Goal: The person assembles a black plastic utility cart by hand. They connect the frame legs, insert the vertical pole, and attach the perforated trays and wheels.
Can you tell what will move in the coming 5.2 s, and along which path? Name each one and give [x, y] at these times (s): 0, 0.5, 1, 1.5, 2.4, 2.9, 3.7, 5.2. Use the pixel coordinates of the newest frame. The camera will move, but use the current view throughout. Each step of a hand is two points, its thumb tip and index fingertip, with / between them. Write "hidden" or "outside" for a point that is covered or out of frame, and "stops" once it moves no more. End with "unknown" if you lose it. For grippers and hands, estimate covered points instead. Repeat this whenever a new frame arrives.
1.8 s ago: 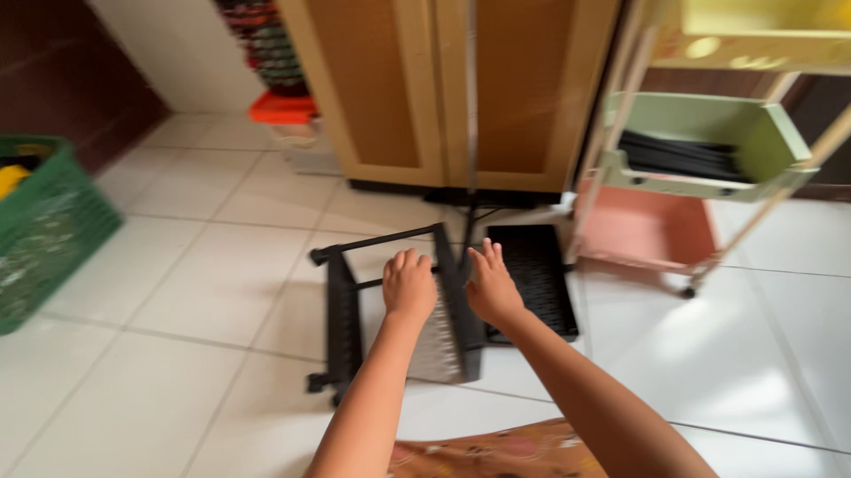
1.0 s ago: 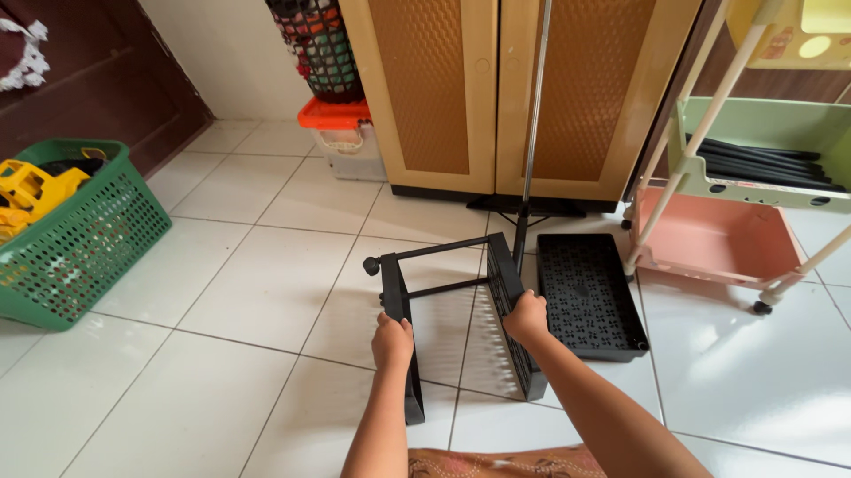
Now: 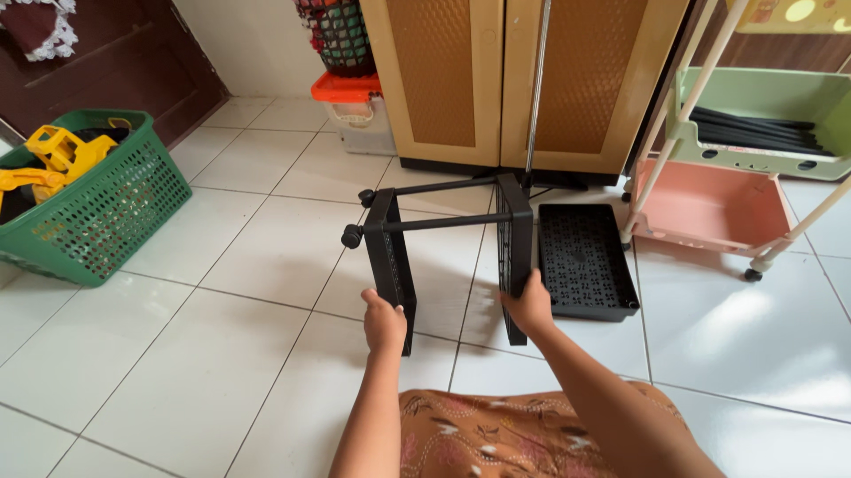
black perforated tray with caster wheels: [391, 268] [391, 271] [388, 293] stops
black perforated tray: [515, 256] [519, 276] stops
black cart rod: [445, 222] [456, 264] [442, 285] [450, 290] stops
black cart rod: [445, 186] [453, 210] stops
left hand: [397, 306]/[373, 293] [412, 286]/[373, 262] [494, 275]/[484, 272] [515, 286]/[508, 283] [517, 285]/[510, 284] [519, 285]/[511, 283] stops
right hand: [501, 294]/[525, 277] [518, 268]/[531, 220] [514, 285]/[509, 246] [518, 281]/[503, 255] [520, 286]/[508, 258] stops

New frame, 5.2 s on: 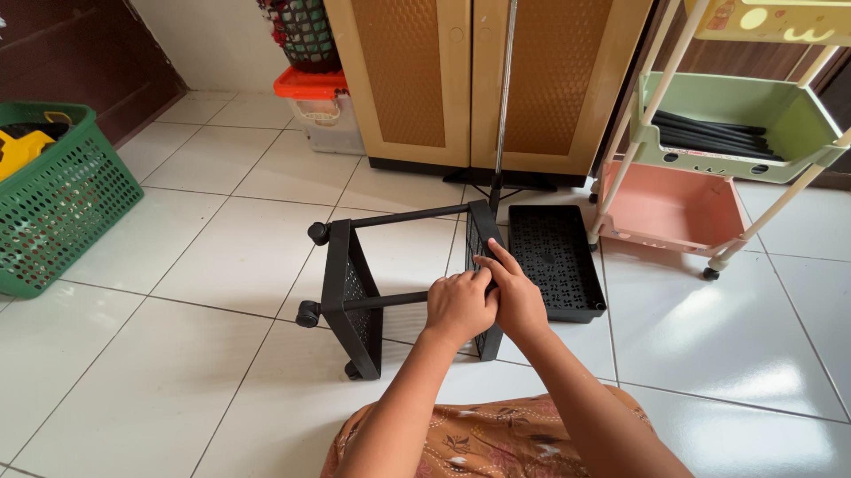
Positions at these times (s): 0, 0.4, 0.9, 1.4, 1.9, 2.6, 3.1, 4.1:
black perforated tray with caster wheels: [352, 299] [352, 299] [360, 299] [371, 301] stops
black perforated tray: [484, 281] [481, 283] [491, 284] [503, 289] [500, 287] [503, 274] stops
black cart rod: [415, 297] [415, 296] [429, 292] [441, 294] [442, 291] [438, 288] [449, 288] [450, 285]
left hand: [494, 290]/[484, 286] [461, 279]/[457, 275] [358, 268]/[340, 250] [363, 271]/[350, 251] [363, 270]/[349, 251] [364, 265]/[353, 253] stops
right hand: [494, 290]/[479, 259] [485, 300]/[475, 260] [490, 293]/[491, 279] [502, 294]/[507, 281] [496, 296]/[504, 276] [489, 296]/[494, 267] [394, 318]/[390, 290] [386, 306]/[396, 303]

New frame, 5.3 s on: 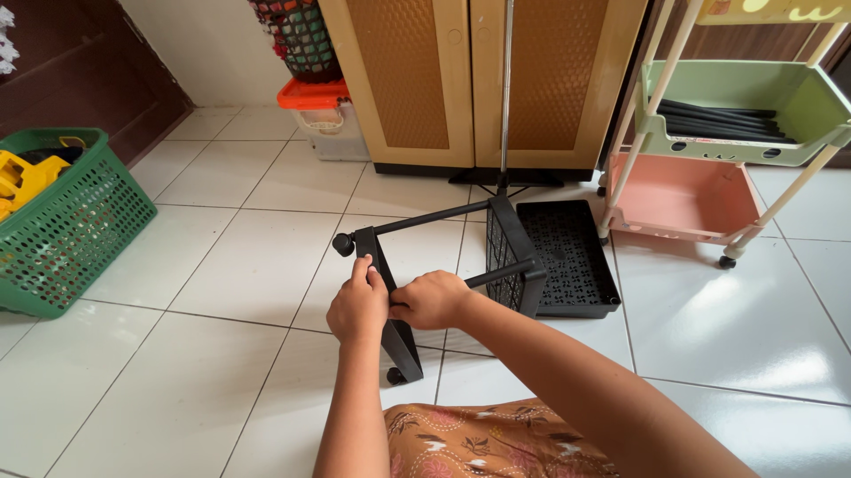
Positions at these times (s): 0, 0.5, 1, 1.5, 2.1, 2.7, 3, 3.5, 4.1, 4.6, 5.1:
black perforated tray with caster wheels: [387, 305] [387, 306] [388, 307] [389, 306] [389, 307] [386, 307] [369, 304] [369, 304] [369, 304] [369, 304] [379, 330]
black perforated tray: [513, 267] [513, 267] [513, 267] [513, 267] [513, 267] [513, 267] [513, 267] [513, 267] [513, 267] [513, 267] [510, 297]
black cart rod: [463, 284] [464, 285] [466, 286] [499, 273] [476, 267] [534, 235] [626, 207] [767, 125] [722, 111] hidden hidden
black cart rod: [431, 216] [431, 216] [431, 216] [431, 216] [431, 216] [431, 216] [431, 216] [431, 216] [431, 216] [431, 216] [416, 235]
left hand: [369, 270]/[367, 262] [370, 271]/[368, 261] [370, 271]/[369, 262] [373, 271]/[371, 262] [372, 270]/[371, 260] [396, 263]/[393, 251] [521, 234]/[526, 224] [683, 194]/[694, 184] [688, 173]/[696, 162] [462, 198]/[463, 190] [413, 242]/[397, 235]
right hand: [391, 315]/[408, 313] [395, 316]/[417, 310] [394, 319]/[411, 305] [422, 299]/[455, 292] [406, 288]/[425, 275] [512, 248]/[482, 232] [595, 225]/[559, 201] [722, 142]/[692, 112] [676, 143]/[684, 110] [503, 192]/[506, 166] [494, 244]/[472, 211]

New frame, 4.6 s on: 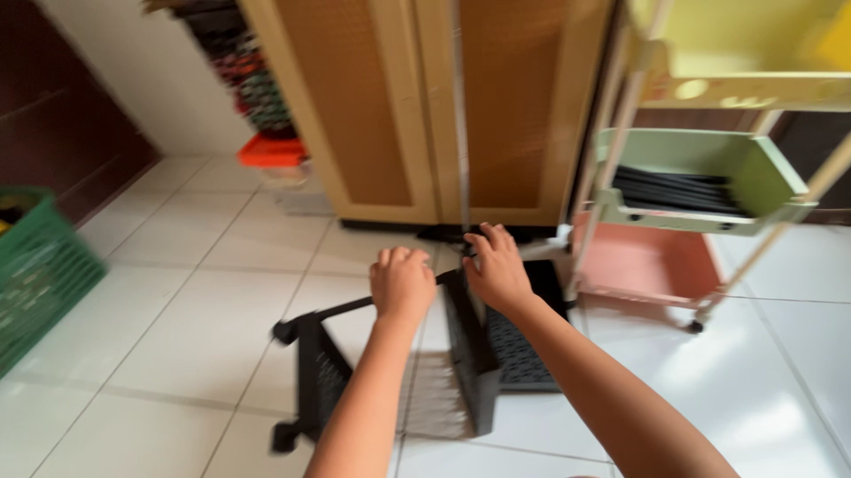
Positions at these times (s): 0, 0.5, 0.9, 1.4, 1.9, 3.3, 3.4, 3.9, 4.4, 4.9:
black perforated tray with caster wheels: [323, 378] [337, 412] [333, 427] [323, 413] [319, 420] [305, 419] [305, 420] [290, 434] [285, 447] [292, 436]
black perforated tray: [471, 352] [473, 379] [485, 415] [482, 416] [478, 417] [480, 418] [478, 417] [479, 422] [507, 375] [539, 320]
black cart rod: [376, 297] [374, 311] [388, 334] [389, 333] [385, 338] [377, 336] [377, 336] [361, 346] [353, 352] [365, 350]
left hand: [424, 268]/[425, 260] [375, 314]/[360, 304] [401, 326]/[387, 325] [457, 316]/[452, 315] [452, 310]/[451, 320] [435, 301]/[428, 325] [435, 300]/[427, 325] [422, 304]/[414, 329] [411, 303]/[405, 331] [427, 310]/[418, 336]
right hand: [467, 260]/[470, 233] [461, 312]/[438, 277] [469, 336]/[451, 303] [464, 335]/[467, 301] [462, 339]/[464, 312] [462, 338]/[463, 307] [457, 337]/[467, 300] [451, 343]/[474, 344] [459, 351]/[480, 313] [502, 361]/[495, 341]

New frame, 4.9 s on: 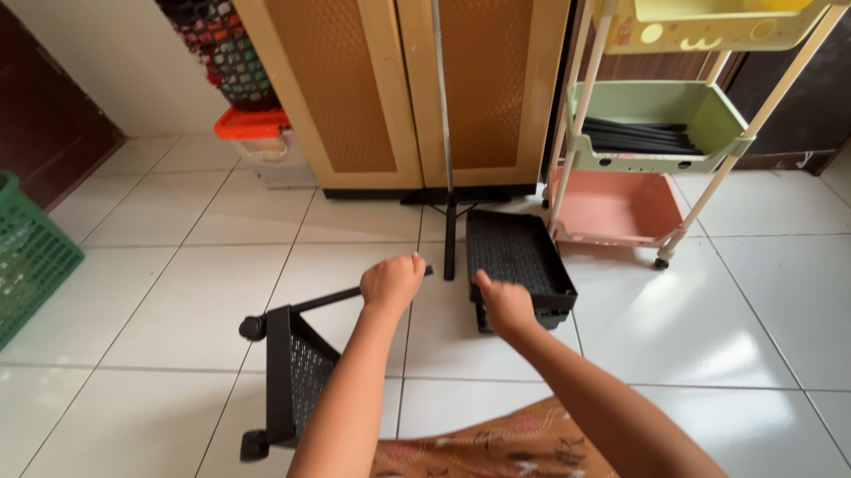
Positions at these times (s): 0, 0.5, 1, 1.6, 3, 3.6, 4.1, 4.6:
black perforated tray with caster wheels: [299, 376] [326, 354] [327, 361] [346, 363] [356, 347] stops
black cart rod: [362, 289] [389, 284] [395, 287] [411, 294] [427, 295] [439, 299] [442, 301] [435, 302]
left hand: [415, 255]/[408, 280] [441, 254]/[433, 281] [442, 256]/[439, 261] [334, 276]/[316, 269] [356, 270]/[351, 278] stops
right hand: [486, 298]/[479, 281] [508, 309]/[492, 296] [464, 241]/[450, 244] [442, 294]/[458, 297] [392, 286]/[408, 306] [399, 301]/[414, 297] [412, 298]/[421, 300] [411, 309]/[419, 312]

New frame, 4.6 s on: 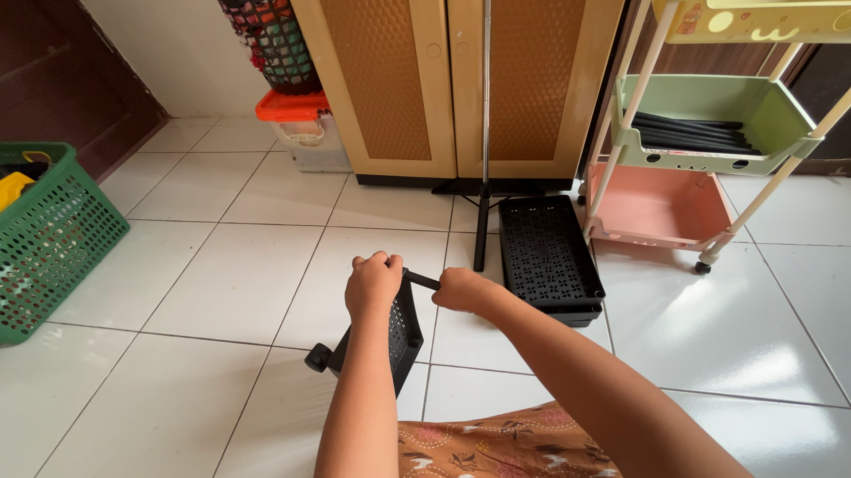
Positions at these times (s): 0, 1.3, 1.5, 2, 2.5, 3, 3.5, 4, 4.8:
right hand: [444, 299]/[451, 303] [428, 274]/[429, 298] [432, 279]/[443, 278] [441, 281]/[441, 281] [446, 292]/[460, 285] [443, 283]/[451, 294] [443, 288]/[465, 289] [443, 275]/[465, 305] [431, 279]/[449, 286]

